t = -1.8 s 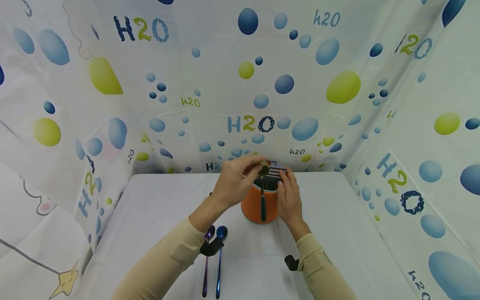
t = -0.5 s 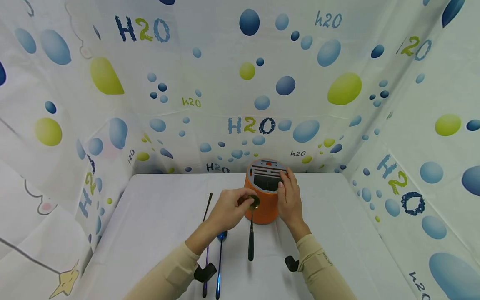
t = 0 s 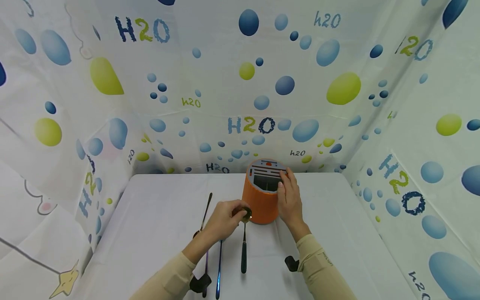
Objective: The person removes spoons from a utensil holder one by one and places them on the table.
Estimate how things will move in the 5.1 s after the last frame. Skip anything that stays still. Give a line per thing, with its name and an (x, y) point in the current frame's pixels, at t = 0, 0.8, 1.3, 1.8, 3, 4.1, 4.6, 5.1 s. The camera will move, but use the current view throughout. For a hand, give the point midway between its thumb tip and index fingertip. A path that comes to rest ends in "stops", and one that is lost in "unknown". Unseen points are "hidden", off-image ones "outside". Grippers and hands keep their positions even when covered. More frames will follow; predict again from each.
gold spoon with dark green handle: (245, 239) (238, 252) (238, 253) (238, 255) (237, 257) (238, 257) (237, 255) (240, 250)
left hand: (243, 211) (234, 224) (233, 225) (233, 227) (232, 230) (232, 229) (231, 228) (234, 224)

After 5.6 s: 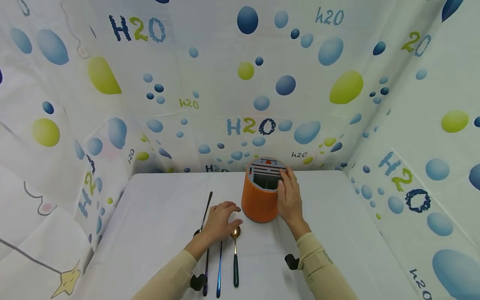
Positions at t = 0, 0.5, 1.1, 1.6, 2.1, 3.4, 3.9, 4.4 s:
long dark silver spoon: (205, 213) (205, 213) (205, 213) (205, 213) (208, 218) (204, 216) (196, 213) (187, 199)
left hand: (235, 216) (228, 211) (202, 217) (193, 228) (192, 238) (183, 238) (168, 227) (160, 218)

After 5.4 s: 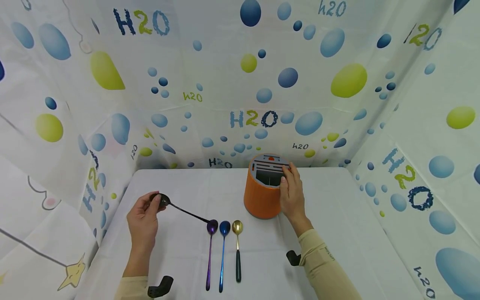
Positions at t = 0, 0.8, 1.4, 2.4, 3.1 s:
long dark silver spoon: (185, 212) (191, 248) (192, 251) (195, 254) (196, 254)
left hand: (154, 194) (186, 209) (191, 215) (194, 220) (196, 221)

